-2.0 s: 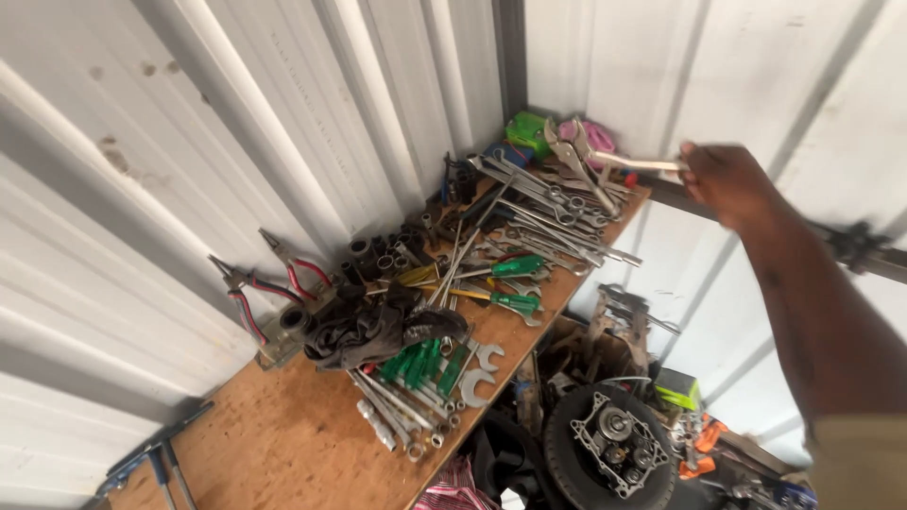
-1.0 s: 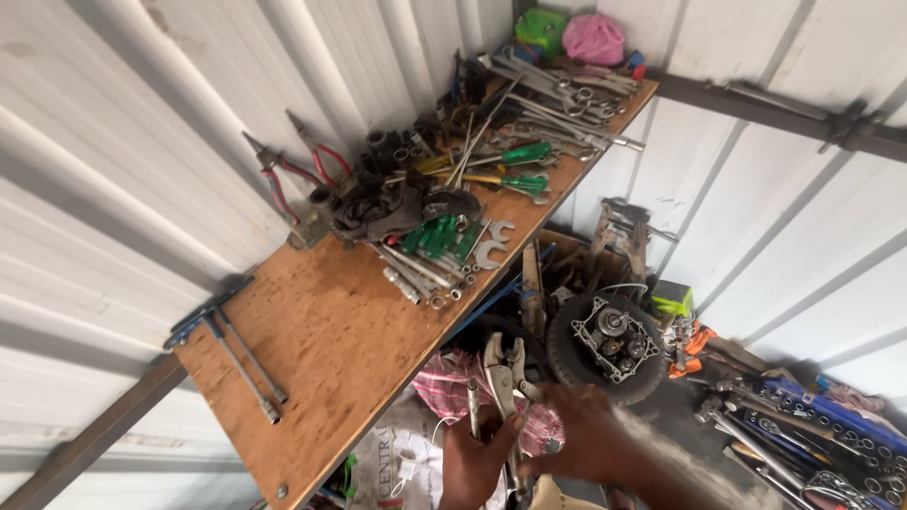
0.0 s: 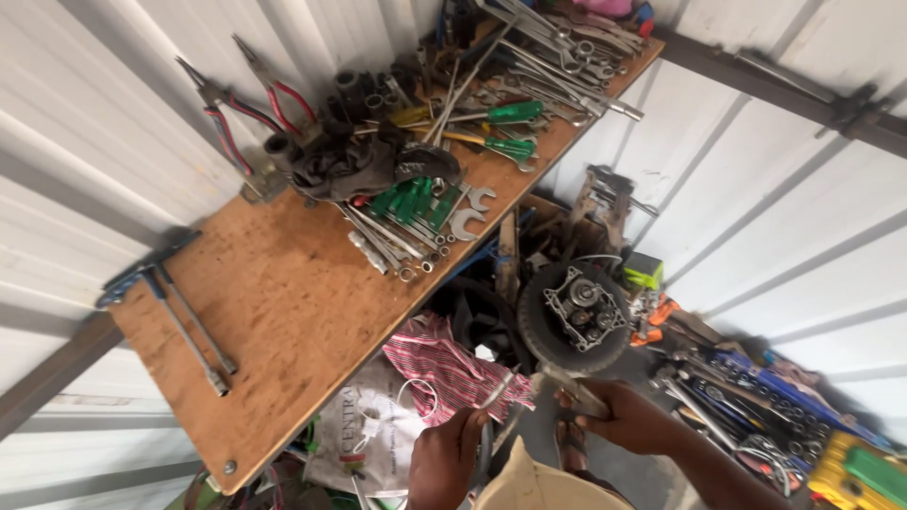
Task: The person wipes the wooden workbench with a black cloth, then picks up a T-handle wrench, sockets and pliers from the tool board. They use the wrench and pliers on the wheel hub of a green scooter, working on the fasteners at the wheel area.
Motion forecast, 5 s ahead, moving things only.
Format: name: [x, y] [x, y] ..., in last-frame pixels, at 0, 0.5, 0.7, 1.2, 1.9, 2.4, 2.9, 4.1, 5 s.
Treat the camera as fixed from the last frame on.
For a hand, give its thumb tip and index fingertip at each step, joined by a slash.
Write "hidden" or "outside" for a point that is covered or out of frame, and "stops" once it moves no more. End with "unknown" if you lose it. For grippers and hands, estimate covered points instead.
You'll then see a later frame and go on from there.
silver locking pliers: [570, 388] [611, 406] [618, 412] [627, 415] [624, 413] [630, 398] [552, 396] [488, 396] [540, 406]
long silver T-handle wrench: [468, 422] [461, 465] [460, 467] [459, 475] [448, 473] [451, 467] [498, 431] [445, 404] [495, 407]
left hand: [479, 412]/[478, 423] [503, 449]/[504, 461] [507, 451]/[507, 456] [511, 457]/[506, 467] [508, 452]/[500, 460] [504, 448]/[497, 455] [550, 417]/[538, 382] [475, 381]/[461, 361] [531, 403]/[518, 386]
right hand: [578, 425]/[561, 397] [632, 389]/[606, 360] [636, 390]/[612, 363] [650, 401]/[617, 371] [654, 397]/[623, 371] [653, 404]/[632, 377] [549, 427]/[561, 427] [577, 399]/[581, 441] [538, 447]/[524, 395]

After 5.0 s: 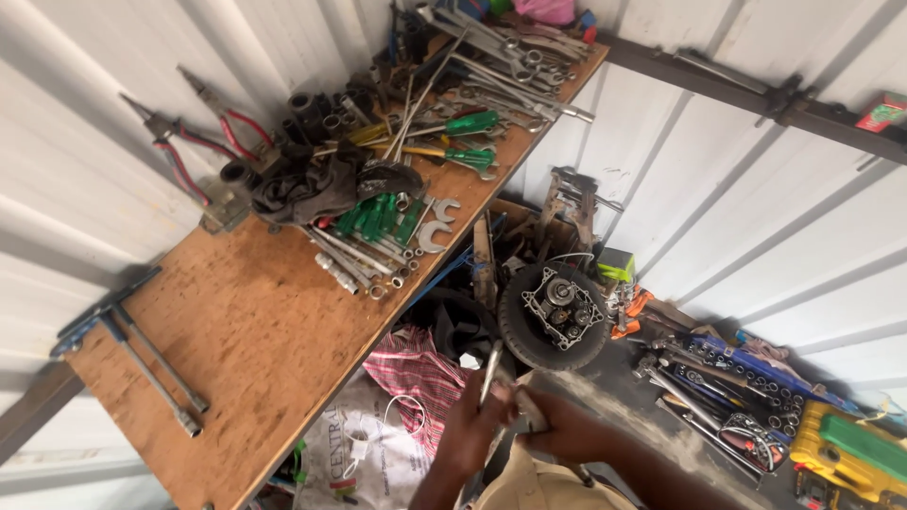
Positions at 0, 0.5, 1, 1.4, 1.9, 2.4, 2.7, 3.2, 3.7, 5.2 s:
silver locking pliers: [524, 405] [596, 406] [605, 404] [613, 414] [609, 419] [658, 379] [618, 380] [583, 429] [594, 438] [595, 438]
long silver T-handle wrench: [479, 411] [445, 462] [445, 462] [446, 463] [464, 455] [472, 442] [467, 438] [435, 472] stops
left hand: [515, 404]/[501, 388] [488, 436]/[489, 441] [486, 439]/[485, 445] [492, 443]/[487, 450] [499, 435]/[498, 439] [497, 416]/[500, 427] [489, 414]/[495, 425] [492, 451]/[476, 467] [495, 454]/[471, 473] [497, 457]/[489, 468]
right hand: [526, 447]/[509, 395] [613, 400]/[597, 381] [597, 422]/[594, 395] [589, 428]/[578, 418] [598, 437]/[585, 421] [637, 407]/[617, 377] [613, 408]/[589, 372] [612, 434]/[590, 415] [610, 421]/[584, 398] [621, 417]/[588, 399]

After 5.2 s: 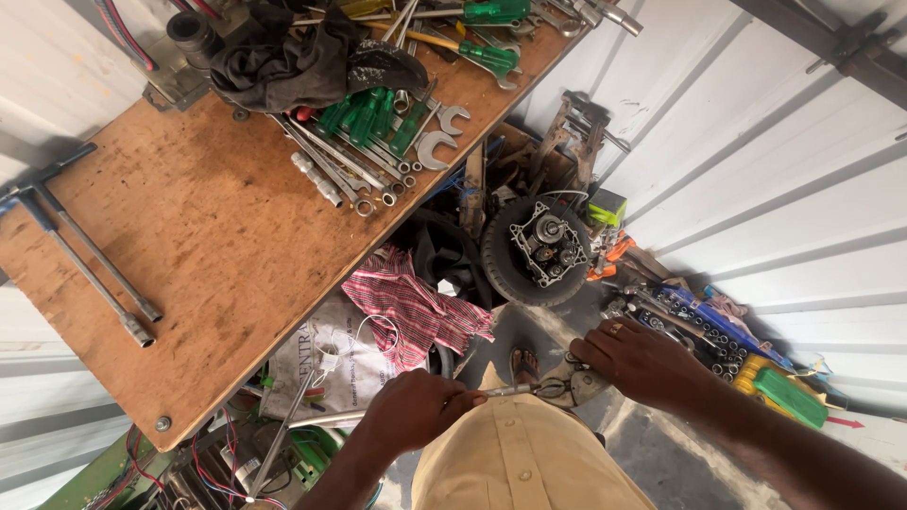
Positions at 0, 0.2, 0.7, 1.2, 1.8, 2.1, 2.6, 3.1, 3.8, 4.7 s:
silver locking pliers: [578, 382] [576, 381] [577, 376] [591, 357] [589, 335] [607, 319] [586, 323] [575, 333] [584, 340] [560, 373]
long silver T-handle wrench: [411, 407] [412, 407] [409, 406] [408, 410] [418, 399] [419, 396] [432, 390] [429, 381] [420, 386] [405, 405]
left hand: [483, 396]/[470, 405] [484, 398]/[470, 406] [479, 400]/[469, 406] [472, 397]/[459, 406] [473, 385]/[464, 396] [477, 385]/[463, 395] [486, 375]/[480, 380] [482, 366]/[478, 369] [480, 367]/[469, 380] [470, 387]/[456, 400]
right hand: [607, 365]/[577, 345] [606, 365]/[573, 345] [605, 363]/[576, 343] [604, 367]/[607, 346] [578, 340]/[576, 342] [575, 338]/[582, 342] [572, 330]/[562, 340] [555, 346]/[544, 342] [591, 359]/[582, 344] [576, 374]/[556, 347]

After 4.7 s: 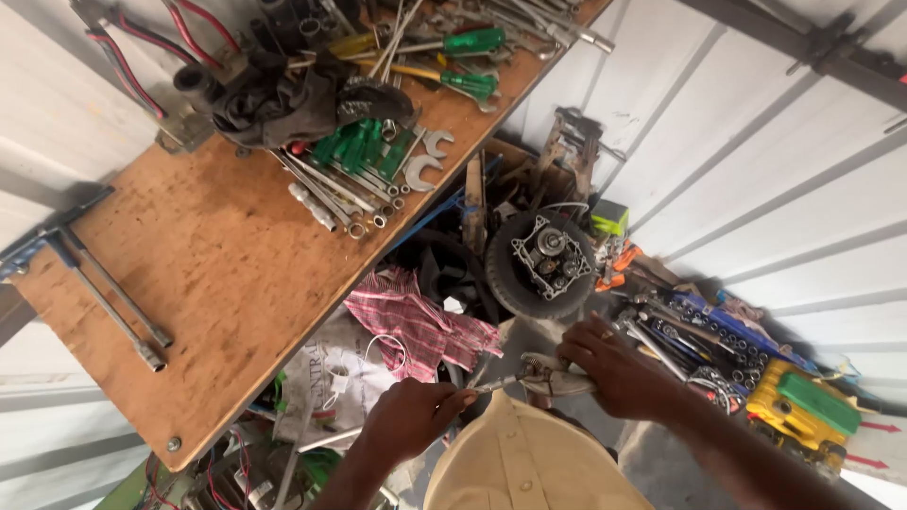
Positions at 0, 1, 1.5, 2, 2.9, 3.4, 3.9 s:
silver locking pliers: [561, 378] [581, 404] [581, 403] [582, 398] [569, 379] [529, 373] [493, 355]
long silver T-handle wrench: [408, 415] [417, 428] [417, 426] [415, 422] [430, 413] [458, 412] [448, 387]
left hand: [470, 395]/[459, 408] [485, 418]/[459, 435] [487, 417]/[462, 435] [488, 415]/[463, 432] [494, 400]/[479, 406] [520, 378]/[514, 366] [460, 340]/[462, 365]
right hand: [578, 379]/[556, 353] [603, 383]/[572, 366] [605, 381]/[572, 364] [607, 378]/[575, 361] [588, 376]/[577, 361] [525, 399]/[529, 403] [543, 392]/[542, 375]

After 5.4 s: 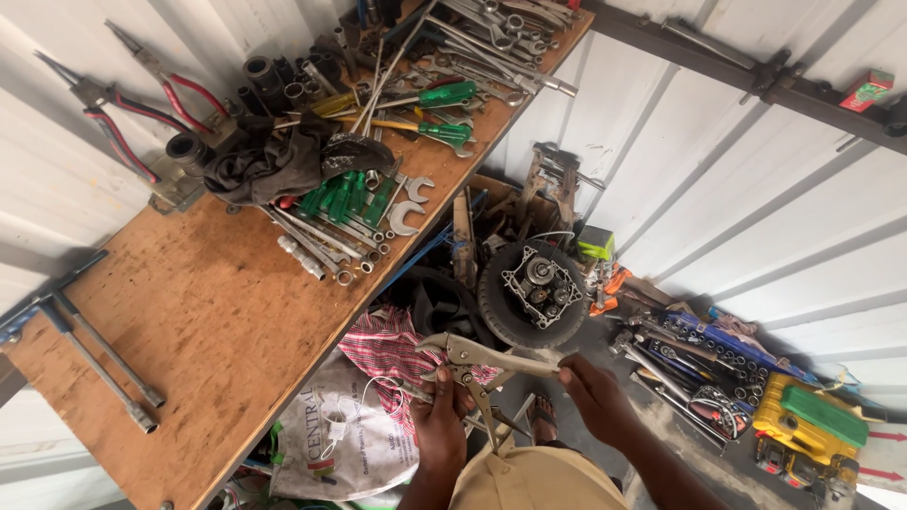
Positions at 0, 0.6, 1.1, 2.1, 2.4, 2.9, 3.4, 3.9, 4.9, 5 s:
silver locking pliers: [485, 360] [496, 345] [495, 346] [560, 366] [557, 394] [541, 387] [541, 389] [540, 387] [541, 359] [551, 351]
long silver T-handle wrench: [453, 411] [462, 393] [457, 391] [443, 402] [443, 421] [430, 457] [429, 452] [430, 451] [432, 417] [442, 406]
left hand: [440, 372]/[456, 395] [453, 354]/[465, 371] [454, 351]/[466, 367] [483, 374]/[470, 359] [490, 378]/[485, 385] [495, 391]/[488, 391] [497, 392]/[486, 400] [498, 391]/[485, 402] [493, 375]/[475, 367] [499, 375]/[477, 357]
right hand: [565, 368]/[567, 383] [582, 351]/[580, 385] [581, 363]/[582, 399] [549, 399]/[521, 384] [545, 426]/[531, 402] [530, 414]/[526, 398] [533, 410]/[531, 396] [530, 403]/[535, 399] [531, 371]/[538, 369] [541, 364]/[546, 362]

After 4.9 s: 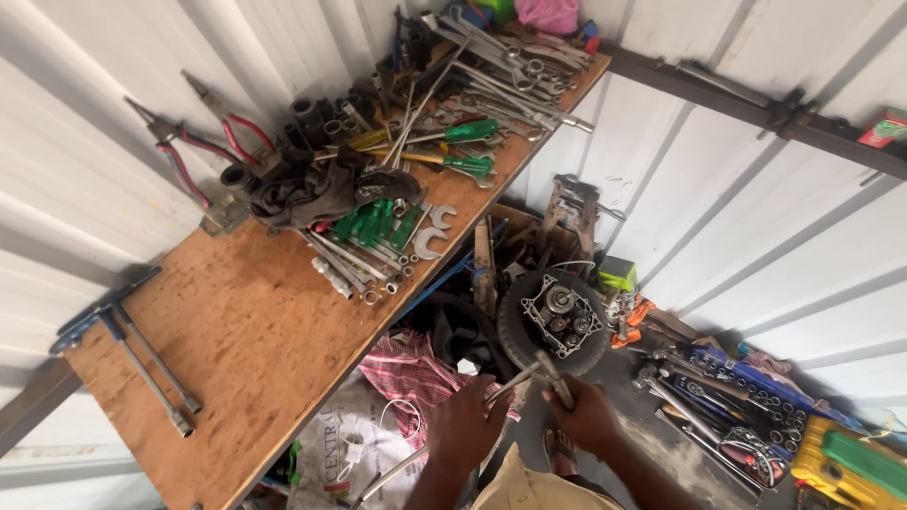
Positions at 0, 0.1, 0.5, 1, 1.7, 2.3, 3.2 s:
silver locking pliers: [557, 382] [567, 375] [609, 361] [592, 354] [571, 352] [578, 349] [580, 353]
long silver T-handle wrench: [448, 433] [458, 423] [486, 365] [464, 339] [447, 354] [455, 354] [443, 362]
left hand: [508, 395]/[491, 387] [514, 395]/[493, 376] [585, 453]/[574, 418] [602, 415]/[583, 377] [577, 407]/[563, 387] [533, 429]/[519, 390] [306, 440]/[335, 445]
right hand: [546, 394]/[553, 393] [557, 387]/[562, 385] [586, 366]/[589, 374] [571, 354]/[573, 356] [552, 353]/[556, 359] [553, 350]/[562, 358] [567, 359]/[572, 358]

